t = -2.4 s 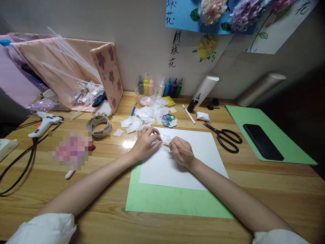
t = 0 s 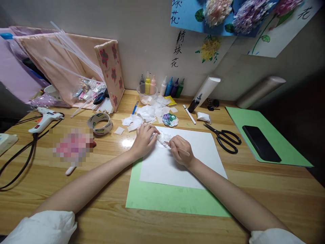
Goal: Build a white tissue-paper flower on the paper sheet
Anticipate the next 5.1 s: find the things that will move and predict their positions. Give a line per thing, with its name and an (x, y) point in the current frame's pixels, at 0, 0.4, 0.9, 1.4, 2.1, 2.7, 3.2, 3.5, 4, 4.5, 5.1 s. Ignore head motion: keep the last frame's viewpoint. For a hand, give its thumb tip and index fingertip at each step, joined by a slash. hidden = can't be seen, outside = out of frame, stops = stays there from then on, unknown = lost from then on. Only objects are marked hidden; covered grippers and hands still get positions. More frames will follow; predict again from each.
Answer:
thin wooden stick: (178, 148) (177, 144) (187, 146) (185, 147) (185, 147) (182, 146) (172, 148) (172, 147) (173, 154) (170, 149) (171, 147)
white tissue square: hidden hidden hidden (137, 123) (135, 122) (150, 134) (158, 147) (157, 145) (161, 142) (159, 142) (159, 140)
left hand: (157, 134)/(159, 135) (156, 133)/(158, 134) (141, 123)/(138, 117) (139, 124)/(139, 121) (138, 121)/(140, 120) (152, 131)/(151, 129) (157, 146)/(156, 143) (158, 143)/(158, 140) (157, 138)/(158, 137) (158, 139)/(158, 136) (156, 138)/(156, 133)
right hand: (172, 143)/(169, 148) (169, 139)/(168, 145) (181, 140)/(176, 147) (180, 140)/(176, 148) (180, 141)/(175, 149) (177, 141)/(173, 148) (165, 147)/(163, 149) (166, 145)/(163, 147) (166, 150)/(163, 153) (164, 146)/(161, 148) (165, 144)/(163, 148)

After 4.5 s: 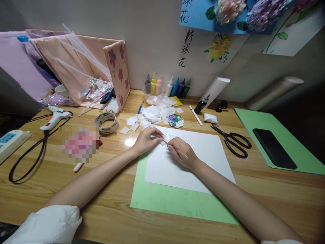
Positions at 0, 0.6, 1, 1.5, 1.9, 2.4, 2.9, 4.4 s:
white tissue square: hidden hidden hidden hidden (146, 128) (145, 126) (146, 127) (139, 122)
left hand: (164, 140)/(163, 136) (162, 138)/(161, 134) (162, 138)/(161, 134) (152, 125)/(152, 127) (145, 126)/(142, 122) (141, 120)/(142, 122) (143, 123)/(143, 120) (141, 118)/(141, 119)
right hand: (170, 147)/(167, 149) (171, 145)/(169, 149) (169, 143)/(169, 148) (171, 143)/(170, 147) (176, 148)/(171, 150) stops

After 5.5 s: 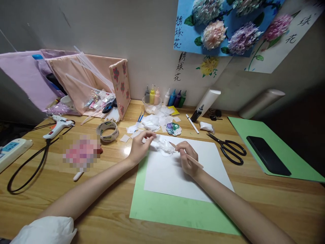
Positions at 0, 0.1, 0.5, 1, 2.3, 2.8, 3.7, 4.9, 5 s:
thin wooden stick: (186, 155) (187, 157) (183, 164) (180, 162) (178, 157) (176, 156) (183, 157) (194, 159) (192, 158)
white tissue square: (154, 142) (164, 149) (166, 151) (167, 153) (163, 149) (163, 149) hidden hidden hidden
white tissue square: hidden hidden hidden hidden hidden hidden (149, 135) (173, 157) (174, 157)
left hand: (154, 136)/(155, 136) (162, 146)/(164, 146) (163, 149)/(165, 150) (164, 150)/(164, 150) (157, 142)/(159, 145) (157, 142)/(159, 145) (152, 138)/(148, 131) (171, 154)/(171, 155) (172, 154)/(172, 154)
right hand: (182, 150)/(177, 152) (183, 152)/(178, 155) (177, 159)/(174, 163) (173, 158)/(170, 162) (172, 153)/(171, 159) (171, 153)/(169, 157) (177, 152)/(175, 158) (187, 153)/(185, 162) (185, 154)/(184, 162)

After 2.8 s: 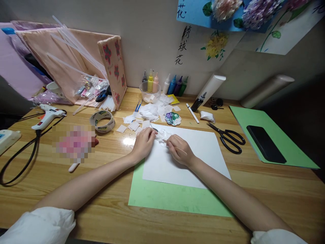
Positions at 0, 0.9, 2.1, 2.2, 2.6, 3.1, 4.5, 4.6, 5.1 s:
thin wooden stick: (175, 146) (182, 147) (193, 149) (191, 148) (187, 147) (184, 144) stops
white tissue square: hidden (146, 125) (172, 147) (172, 147) (174, 145) (171, 141) stops
left hand: (155, 132)/(157, 135) (150, 128)/(146, 121) (170, 144)/(170, 145) (170, 144)/(171, 144) (172, 143)/(173, 142) (165, 134)/(167, 135) (163, 133)/(165, 135) stops
right hand: (170, 143)/(167, 148) (176, 142)/(173, 148) (186, 143)/(184, 151) (184, 144)/(183, 152) (180, 142)/(180, 150) (180, 138)/(179, 145) stops

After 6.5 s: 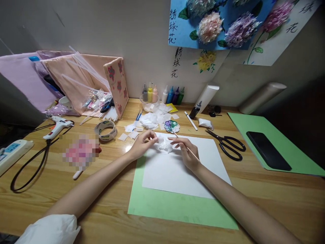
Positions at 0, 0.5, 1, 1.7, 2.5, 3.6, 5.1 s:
thin wooden stick: (186, 146) (180, 153) (187, 150) (184, 163) (182, 156) (180, 165) (186, 161)
white tissue square: (158, 144) (167, 154) (170, 161) (169, 152) (167, 149) (168, 152) hidden
left hand: (157, 138)/(155, 140) (167, 153)/(165, 152) (165, 161)/(165, 162) (163, 151)/(161, 154) (162, 146)/(160, 150) (163, 148)/(159, 152) (138, 138)/(133, 134)
right hand: (180, 144)/(174, 142) (168, 153)/(172, 154) (188, 144)/(175, 146) (178, 158)/(175, 164) (174, 148)/(174, 156) (174, 159)/(175, 165) (183, 153)/(178, 162)

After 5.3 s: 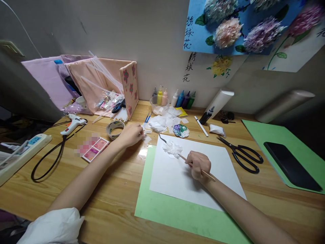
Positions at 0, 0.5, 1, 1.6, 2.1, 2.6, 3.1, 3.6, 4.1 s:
thin wooden stick: (197, 167) (195, 168) (181, 163) (183, 162) (184, 168) (180, 161) (180, 161) (189, 169) (194, 166)
white tissue square: (146, 138) (164, 158) (166, 156) (170, 153) (171, 152) (170, 151) (170, 150) hidden hidden
white tissue square: hidden hidden hidden hidden hidden hidden hidden (151, 146) (155, 153)
left hand: (144, 135)/(142, 136) (166, 157)/(166, 159) (163, 155)/(163, 155) (165, 152)/(165, 153) (166, 148)/(167, 148) (166, 147)/(166, 148) (167, 147)/(167, 149) (153, 140)/(152, 139) (157, 150)/(155, 150)
right hand: (194, 160)/(188, 167) (192, 162)/(185, 167) (174, 160)/(175, 164) (176, 157)/(175, 160) (174, 160)/(175, 165) (172, 155)/(176, 163) (172, 156)/(177, 164) (179, 159)/(178, 166) (189, 159)/(185, 166)

